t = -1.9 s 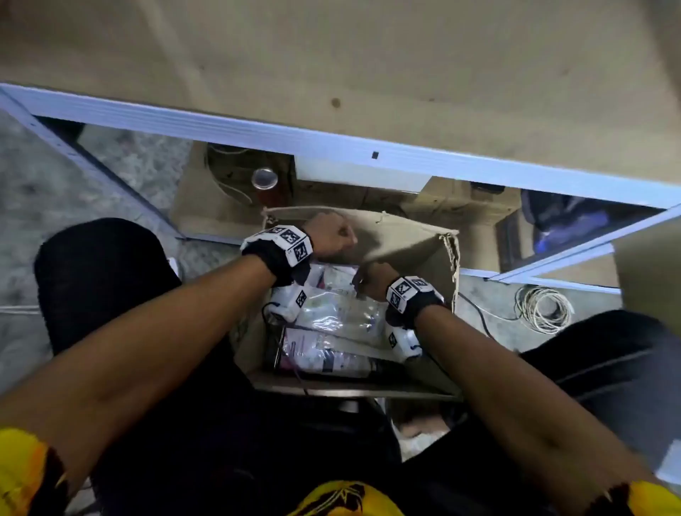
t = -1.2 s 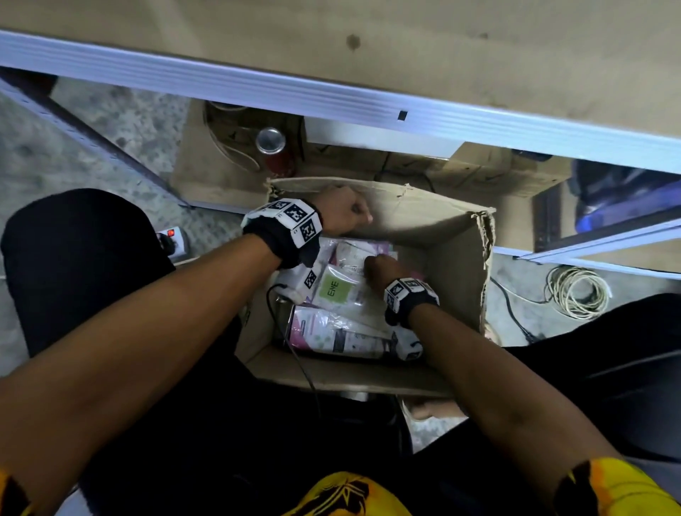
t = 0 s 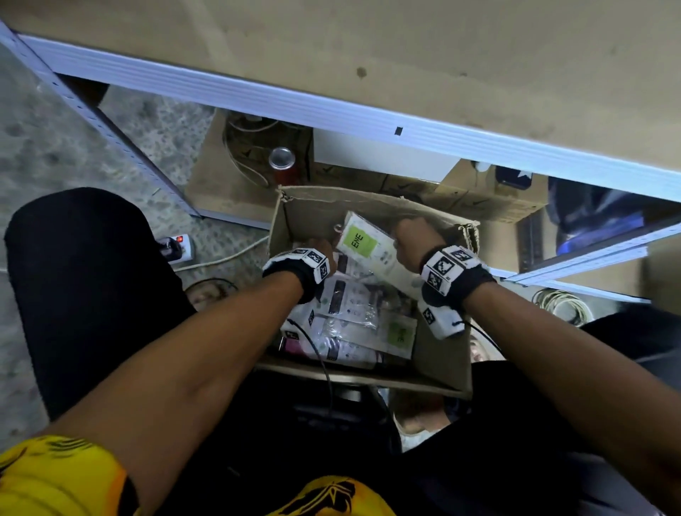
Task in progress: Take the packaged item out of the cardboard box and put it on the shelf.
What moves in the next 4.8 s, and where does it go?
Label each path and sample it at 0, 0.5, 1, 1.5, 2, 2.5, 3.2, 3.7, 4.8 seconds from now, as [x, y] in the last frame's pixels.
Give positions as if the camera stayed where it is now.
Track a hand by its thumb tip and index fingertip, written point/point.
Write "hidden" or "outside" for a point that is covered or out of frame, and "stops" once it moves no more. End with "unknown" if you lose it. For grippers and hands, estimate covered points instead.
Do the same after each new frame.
white packet with green EHE label: [379, 253] [385, 234] [383, 233] [383, 234] [384, 242] [375, 238] [469, 91] [412, 52] outside
purple and white packet: [346, 300] [354, 294] [373, 316] [377, 328] [374, 328] [370, 328] [330, 243] outside outside
left hand: [330, 261]/[320, 255] [327, 273]/[328, 260] [344, 298]/[344, 291] [356, 303]/[358, 298] [360, 315]/[358, 306] [355, 300]/[356, 292] [298, 169]/[290, 156] outside outside
right hand: [401, 246]/[400, 242] [409, 224]/[401, 212] [408, 224]/[399, 212] [410, 223]/[401, 216] [408, 235]/[399, 214] [398, 221]/[391, 214] [521, 139]/[521, 133] [462, 27]/[474, 9] outside

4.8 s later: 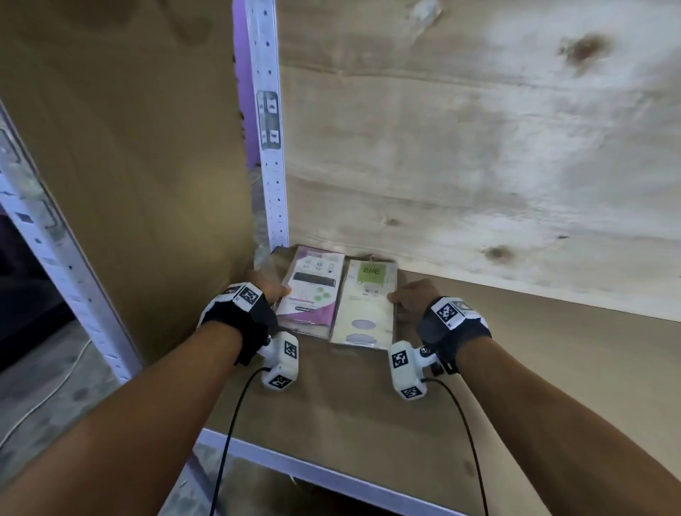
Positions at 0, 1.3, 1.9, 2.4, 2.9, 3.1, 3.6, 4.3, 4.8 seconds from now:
white packet with green EHE label: [366, 303] [395, 398] stops
purple and white packet: [312, 287] [307, 302] stops
left hand: [289, 288]/[274, 290] outside outside outside outside outside outside outside outside
right hand: [388, 300]/[392, 304] outside outside outside outside outside outside outside outside

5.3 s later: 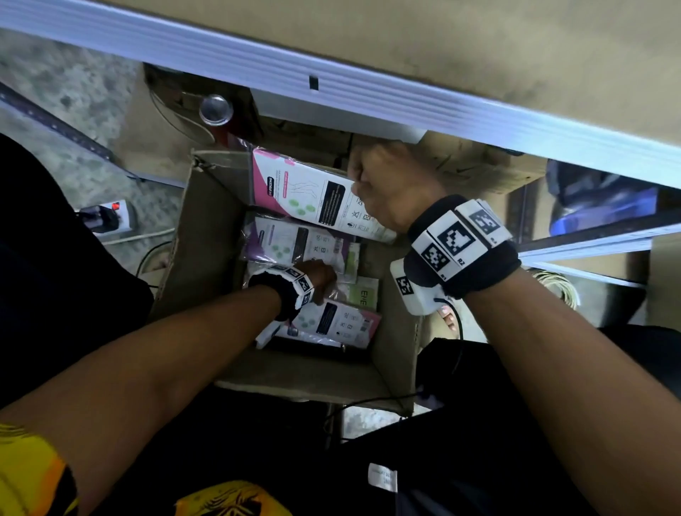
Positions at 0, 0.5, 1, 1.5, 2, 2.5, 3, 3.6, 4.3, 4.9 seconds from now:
pink and white packet: [321, 198] [321, 201] [326, 197] [321, 200] [312, 211] [341, 225] [486, 337] hidden hidden outside
bunch of pink and purple packets: [335, 321] [314, 309] [320, 268] [315, 284] [324, 289] [334, 274] [294, 181] hidden outside outside
left hand: [320, 302]/[325, 287] [296, 282]/[301, 275] [298, 251]/[298, 245] [296, 266]/[301, 256] [296, 283]/[304, 277] [296, 273]/[292, 264] [191, 182]/[161, 163] unknown
right hand: [355, 185]/[353, 183] [355, 187]/[352, 185] [359, 182]/[356, 179] [356, 184]/[352, 181] [354, 179]/[350, 177] [421, 185]/[417, 170] [574, 187]/[571, 158] unknown

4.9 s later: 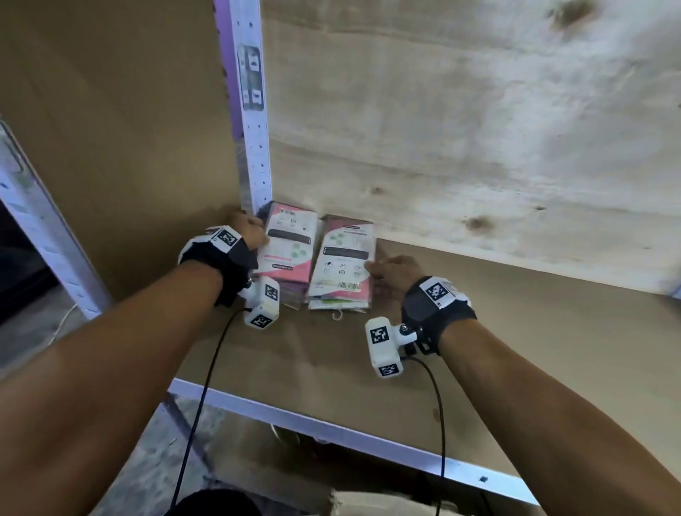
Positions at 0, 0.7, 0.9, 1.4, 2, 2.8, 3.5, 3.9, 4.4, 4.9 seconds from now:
pink and white packet: [345, 260] [349, 282] stops
bunch of pink and purple packets: [287, 245] [286, 275] stops
left hand: [268, 242]/[265, 235] [349, 262]/[341, 261] [416, 385]/[402, 398] outside outside outside outside outside outside outside
right hand: [366, 268]/[370, 272] [466, 324]/[464, 335] [530, 455]/[541, 476] outside outside outside outside outside outside outside

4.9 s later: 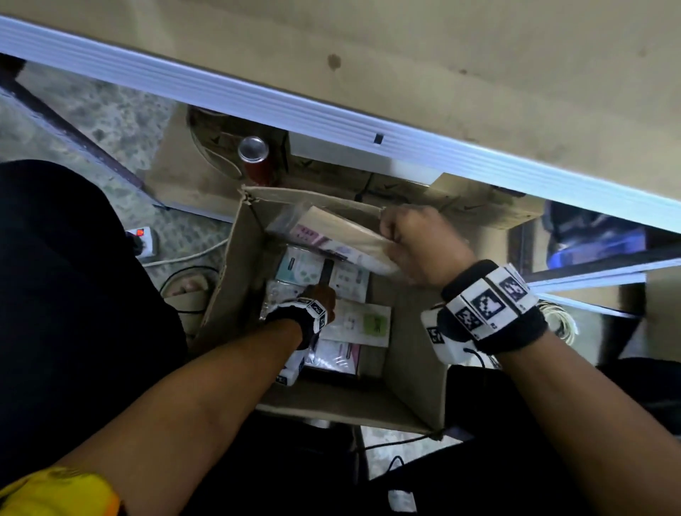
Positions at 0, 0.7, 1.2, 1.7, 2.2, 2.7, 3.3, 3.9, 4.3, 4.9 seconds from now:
tan packet with pink EHE strip: [343, 240] [352, 222] [363, 220] [363, 222] [352, 228] [335, 249] [422, 263] outside outside outside
teal and white packet bunch: [323, 275] [342, 297] [351, 316] [351, 325] [345, 335] [339, 333] [348, 328] outside outside outside
left hand: [332, 308]/[329, 301] [335, 303]/[340, 280] [329, 297]/[336, 286] [330, 305]/[340, 293] [336, 323]/[331, 314] [328, 311]/[327, 309] [341, 280]/[329, 269] outside outside outside
right hand: [388, 249]/[389, 241] [388, 233]/[392, 227] [399, 232]/[404, 225] [397, 232]/[401, 226] [391, 230]/[390, 222] [387, 239]/[387, 234] [478, 232]/[480, 215] outside outside outside

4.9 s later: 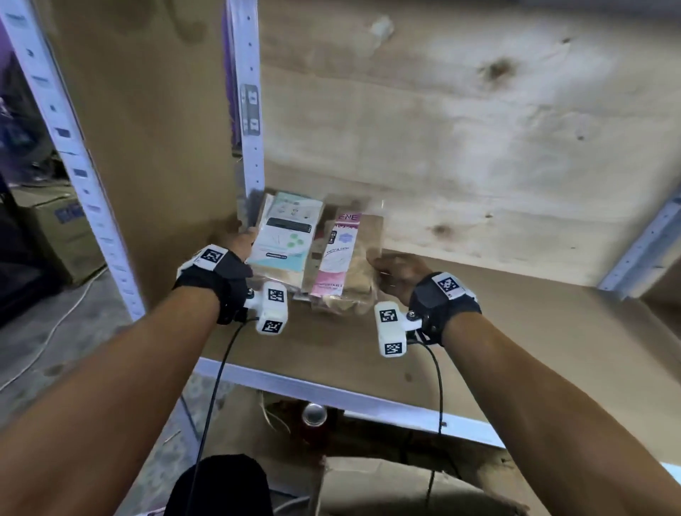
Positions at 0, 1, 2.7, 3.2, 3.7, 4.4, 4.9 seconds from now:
tan packet with pink EHE strip: [347, 259] [332, 269] hidden hidden hidden hidden hidden
teal and white packet bunch: [286, 234] [290, 254] hidden hidden hidden hidden hidden
left hand: [258, 230]/[250, 241] [292, 240]/[284, 257] outside outside outside outside outside
right hand: [368, 264]/[370, 265] [387, 278]/[386, 279] outside outside outside outside outside

